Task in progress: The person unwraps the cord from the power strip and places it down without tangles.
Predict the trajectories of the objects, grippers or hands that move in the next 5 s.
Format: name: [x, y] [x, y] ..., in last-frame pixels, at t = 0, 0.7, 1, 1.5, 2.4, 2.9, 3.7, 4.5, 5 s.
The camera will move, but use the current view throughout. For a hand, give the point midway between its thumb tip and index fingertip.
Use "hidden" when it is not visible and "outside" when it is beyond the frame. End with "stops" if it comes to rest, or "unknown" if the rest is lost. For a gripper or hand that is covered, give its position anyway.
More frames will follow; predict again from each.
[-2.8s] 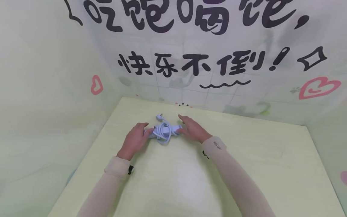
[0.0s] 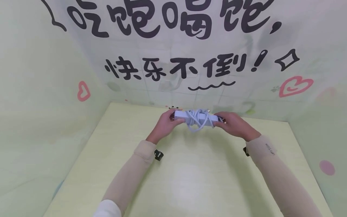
white power strip with cord: [197, 118] [201, 118] [201, 117] [199, 119] [198, 118] [197, 116] [193, 110] [197, 121] [198, 124]
left hand: [179, 116] [182, 116] [183, 115] [182, 117] [181, 116] [179, 114] [174, 109] [178, 117] [178, 120]
right hand: [208, 121] [212, 121] [210, 115] [206, 121] [203, 123] [203, 124] [199, 140] [215, 117] [216, 112]

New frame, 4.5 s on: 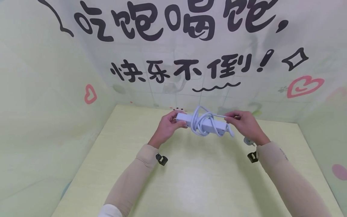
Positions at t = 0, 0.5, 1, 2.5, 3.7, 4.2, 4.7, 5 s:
white power strip with cord: [202, 123] [202, 126] [193, 113] [196, 118] [197, 119] [194, 119] [191, 118] [190, 114]
left hand: [182, 118] [182, 121] [174, 113] [177, 116] [177, 117] [174, 117] [171, 116] [170, 114]
right hand: [219, 118] [221, 113] [219, 135] [241, 145] unknown

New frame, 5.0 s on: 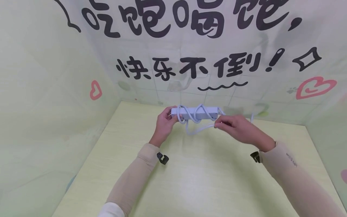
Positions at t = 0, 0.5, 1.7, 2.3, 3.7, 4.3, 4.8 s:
white power strip with cord: [195, 113] [199, 115] [194, 117] [188, 111] [195, 115] [197, 118] [197, 117]
left hand: [175, 112] [179, 113] [175, 116] [168, 110] [175, 113] stops
right hand: [211, 128] [210, 133] [230, 116] [218, 147] [209, 134] [190, 127] [193, 129]

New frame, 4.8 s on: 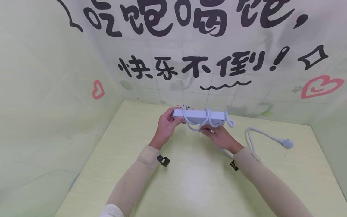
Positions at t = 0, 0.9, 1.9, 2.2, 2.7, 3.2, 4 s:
white power strip with cord: [200, 117] [198, 127] [185, 107] [187, 109] [195, 120] [197, 118] [194, 114]
left hand: [178, 114] [178, 121] [165, 108] [167, 109] [175, 117] [176, 116] [175, 113]
right hand: [195, 129] [218, 112] [208, 150] [214, 140] [218, 137] [210, 128] [205, 134]

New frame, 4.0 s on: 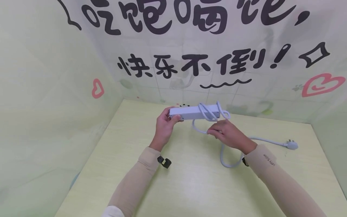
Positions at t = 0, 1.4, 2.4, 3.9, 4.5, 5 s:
white power strip with cord: [194, 113] [187, 112] [176, 111] [188, 116] [193, 132] [185, 116]
left hand: [175, 112] [167, 111] [156, 109] [169, 112] [173, 121] [166, 113]
right hand: [205, 133] [211, 140] [234, 143] [198, 137] [212, 117] [209, 137]

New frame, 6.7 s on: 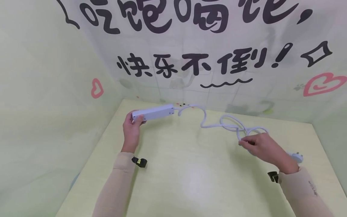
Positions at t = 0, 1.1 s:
white power strip with cord: [153, 113] [167, 138]
left hand: [137, 114] [149, 129]
right hand: [234, 146] [222, 157]

